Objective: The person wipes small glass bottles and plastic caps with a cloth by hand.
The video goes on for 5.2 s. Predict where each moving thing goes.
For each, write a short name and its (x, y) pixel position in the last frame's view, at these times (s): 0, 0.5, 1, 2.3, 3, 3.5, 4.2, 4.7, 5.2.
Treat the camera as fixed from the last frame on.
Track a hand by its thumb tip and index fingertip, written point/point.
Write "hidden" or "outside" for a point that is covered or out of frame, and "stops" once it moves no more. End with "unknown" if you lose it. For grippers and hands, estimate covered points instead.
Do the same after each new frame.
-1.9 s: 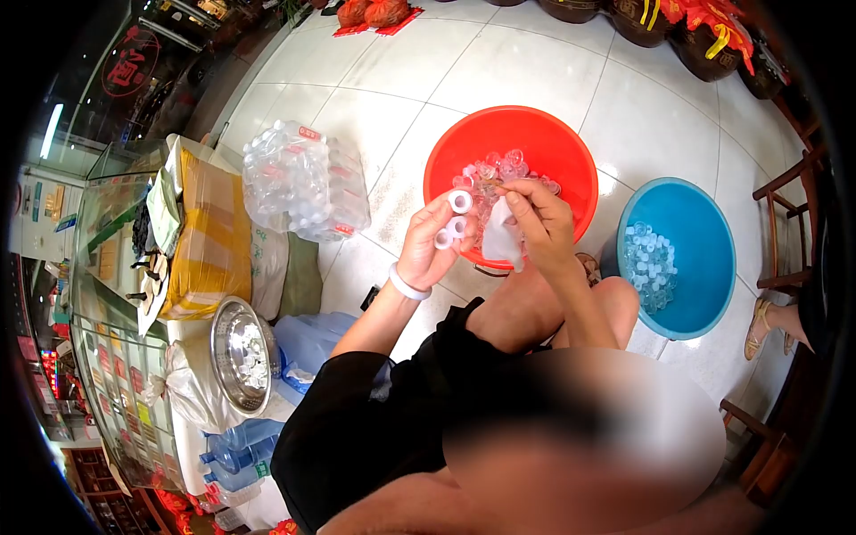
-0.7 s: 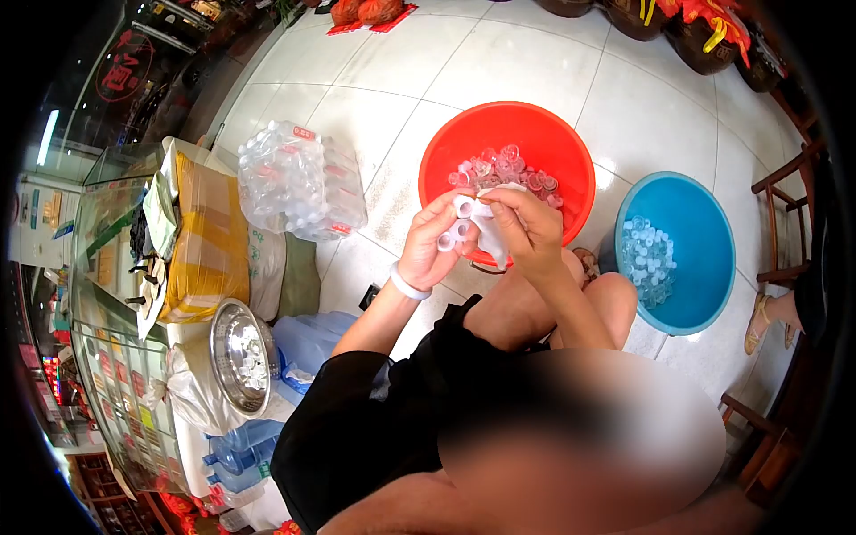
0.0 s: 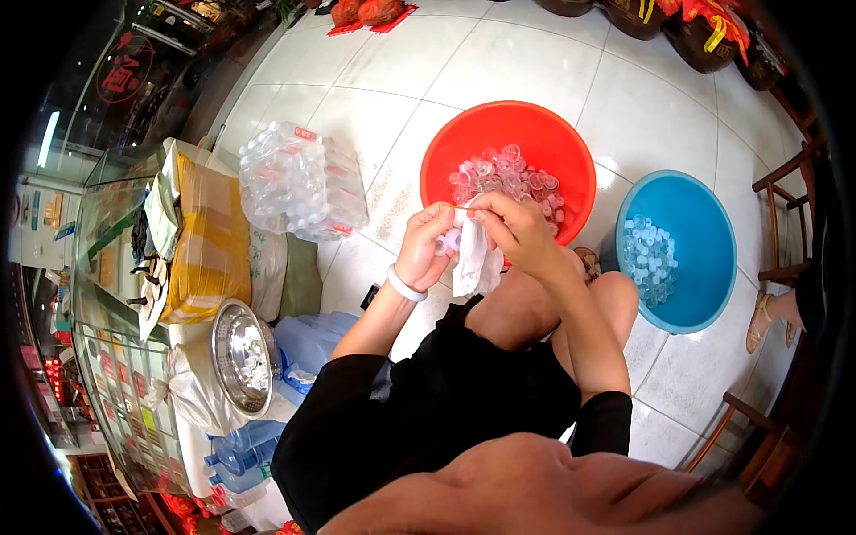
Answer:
white wiping cloth: (475, 254) (483, 255) (508, 183) (513, 201) (497, 212) (478, 224) (458, 207) (464, 229) (469, 233)
handful of white plastic caps: (452, 235) (448, 245) (467, 233) (458, 221) (446, 211) (447, 215) (434, 204) (450, 210) (453, 209)
thin toothpick: (463, 209) (458, 213) hidden (532, 146) (506, 160) (470, 189) (482, 189) hidden hidden
left hand: (445, 205)/(457, 212) (451, 205)/(463, 229) (460, 207)/(485, 210) (458, 234)/(466, 199) (446, 225)/(452, 188) (448, 216)/(461, 192) (439, 205)/(441, 183) (452, 214)/(461, 196) (456, 214)/(464, 195)
right hand: (481, 214)/(477, 212) (480, 214)/(474, 213) (534, 159)/(526, 155) (536, 157)/(527, 155) (519, 175)/(508, 169) (486, 199)/(478, 196) (501, 197)/(493, 189) (490, 211)/(484, 207) (483, 212)/(476, 210)

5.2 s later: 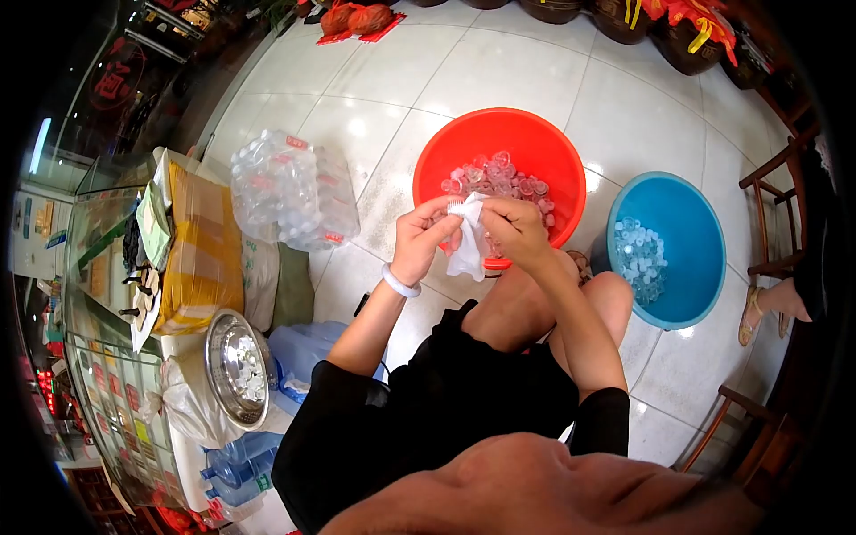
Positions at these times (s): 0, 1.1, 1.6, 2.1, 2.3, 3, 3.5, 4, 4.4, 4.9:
white wiping cloth: (468, 237) (475, 243) (477, 240) (477, 243) (476, 244) (486, 250) (478, 231) (485, 236) (496, 263) (502, 234)
right hand: (482, 216)/(476, 215) (497, 208)/(490, 209) (487, 218)/(483, 217) (482, 214)/(471, 214) (481, 216)/(477, 210) (477, 227)/(472, 225) (481, 218)/(481, 217) (481, 214)/(479, 213) (487, 216)/(480, 221) (504, 196)/(495, 197)

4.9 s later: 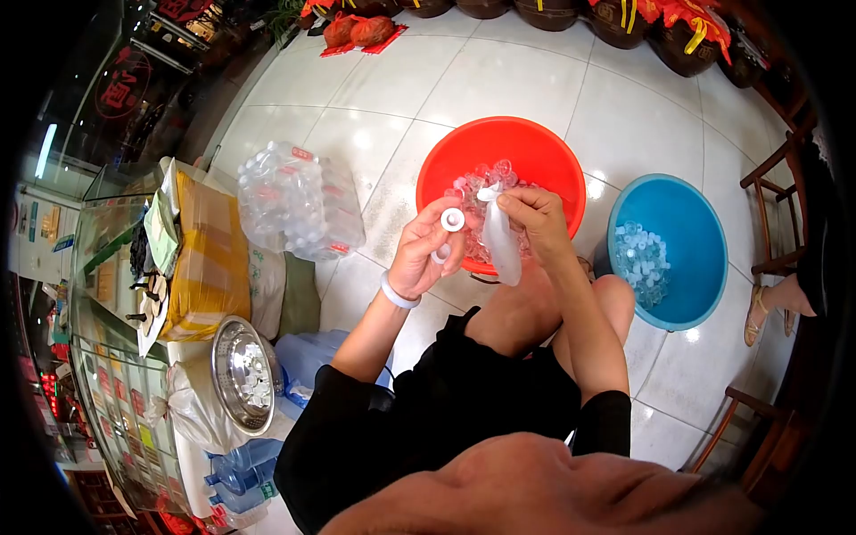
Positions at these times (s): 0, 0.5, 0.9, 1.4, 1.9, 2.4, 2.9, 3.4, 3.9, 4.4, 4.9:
white wiping cloth: (500, 237) (497, 243) (494, 242) (491, 243) (478, 231) (493, 244) (480, 233) (480, 238) (472, 221) (487, 251) (497, 246)
left hand: (441, 227)/(458, 199) (444, 214)/(469, 202) (441, 209)/(469, 196) (447, 210)/(470, 214) (442, 210)/(465, 208) (450, 212)/(472, 210) (446, 213)/(462, 202) (452, 216)/(469, 207) (446, 211)/(465, 201) (455, 218)/(468, 206) (462, 224)/(478, 211)
right hand: (502, 200)/(493, 201) (487, 214)/(482, 215) (485, 216)/(482, 216) (485, 218)/(487, 220) (480, 225)/(482, 229) (491, 213)/(490, 213) (482, 221)/(484, 224) (481, 220)/(488, 233) (481, 223)/(484, 233) (483, 222)/(483, 225) (498, 205)/(493, 210)

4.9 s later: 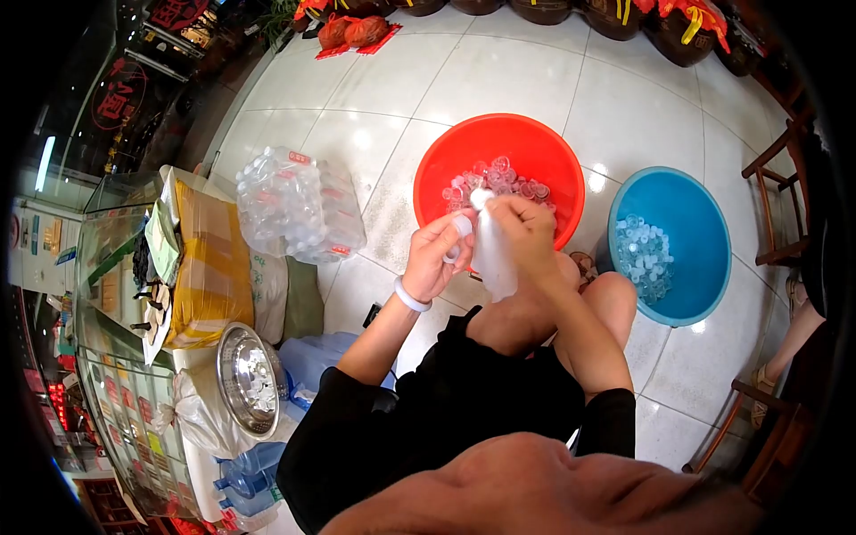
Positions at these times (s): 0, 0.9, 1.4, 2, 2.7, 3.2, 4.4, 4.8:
white wiping cloth: (492, 247) (494, 237) (478, 230) (475, 236) (472, 230) (473, 235) (494, 234) (489, 234)
left hand: (456, 226)/(472, 212) (441, 217)/(463, 208) (447, 220)/(463, 219) (447, 222)/(465, 213) (445, 220)/(461, 199) (446, 219)/(459, 204) (454, 223)/(470, 209) (445, 218)/(465, 208)
right hand: (491, 206)/(486, 212) (490, 209)/(487, 210) (477, 222)/(479, 222) (476, 227)/(480, 230) (477, 226)/(485, 234) (477, 227)/(482, 231) (498, 205)/(496, 205) (491, 211)/(491, 211)

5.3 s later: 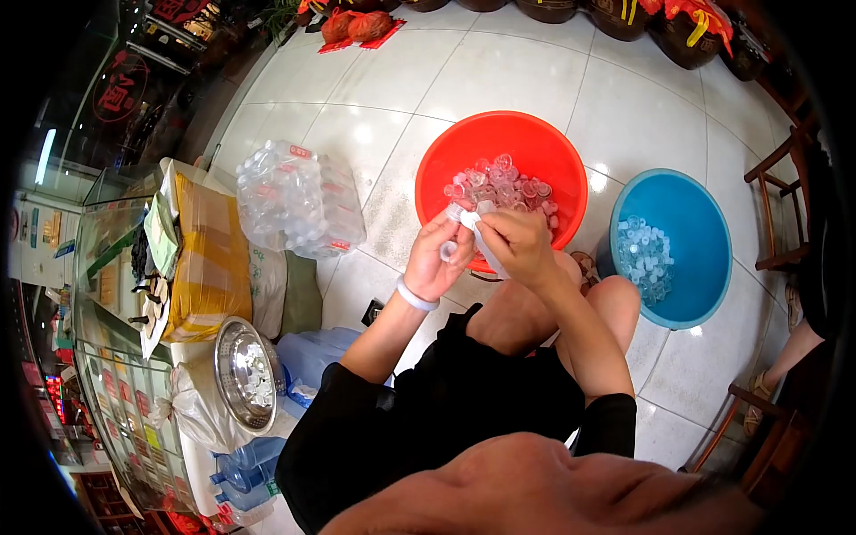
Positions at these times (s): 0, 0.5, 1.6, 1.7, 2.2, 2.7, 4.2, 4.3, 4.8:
white wiping cloth: (481, 235) (482, 240) (482, 240) (482, 240) (481, 238) (481, 236) (488, 252) (486, 249) (492, 239)
left hand: (452, 218)/(469, 208) (458, 221)/(473, 211) (454, 219)/(475, 206) (454, 219)/(474, 206) (454, 215)/(471, 205) (454, 216)/(469, 206) (460, 224)/(467, 206) (457, 218)/(465, 203) (456, 220)/(461, 186)

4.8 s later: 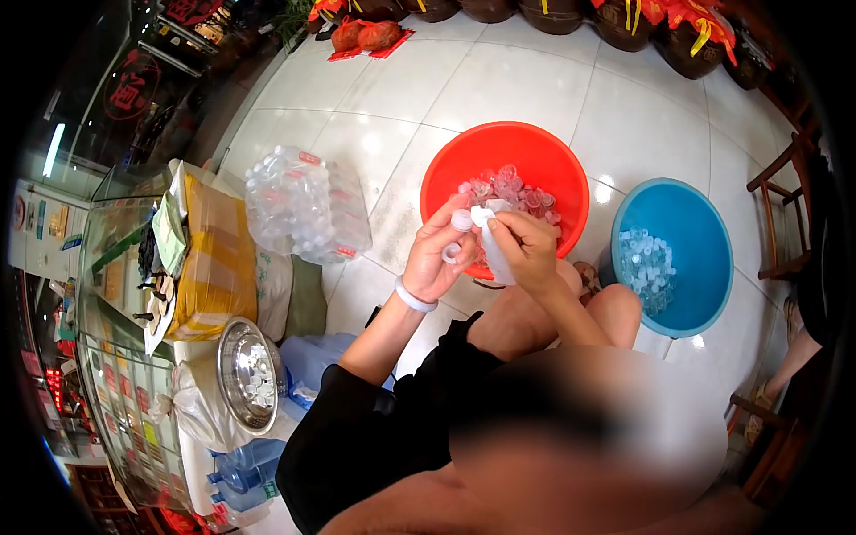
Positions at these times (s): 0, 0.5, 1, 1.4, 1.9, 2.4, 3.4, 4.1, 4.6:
white wiping cloth: (494, 243) (492, 237) (477, 245) (489, 260) (487, 252) (481, 257) (494, 261) (489, 249) (492, 262)
left hand: (458, 225)/(464, 192) (469, 232)/(463, 205) (459, 230)/(446, 197) (468, 233)/(456, 201) (458, 229)/(463, 207) (452, 229)/(446, 201) (459, 233)/(438, 196) (461, 232)/(447, 201) (466, 233)/(464, 206)
right hand: (495, 222)/(494, 219) (494, 228)/(496, 225) (488, 246)/(489, 247) (494, 235)/(497, 234) (493, 237)/(494, 237) (489, 246)/(491, 247) (504, 233)/(504, 231) (493, 242)/(496, 241) (495, 237)/(495, 234)

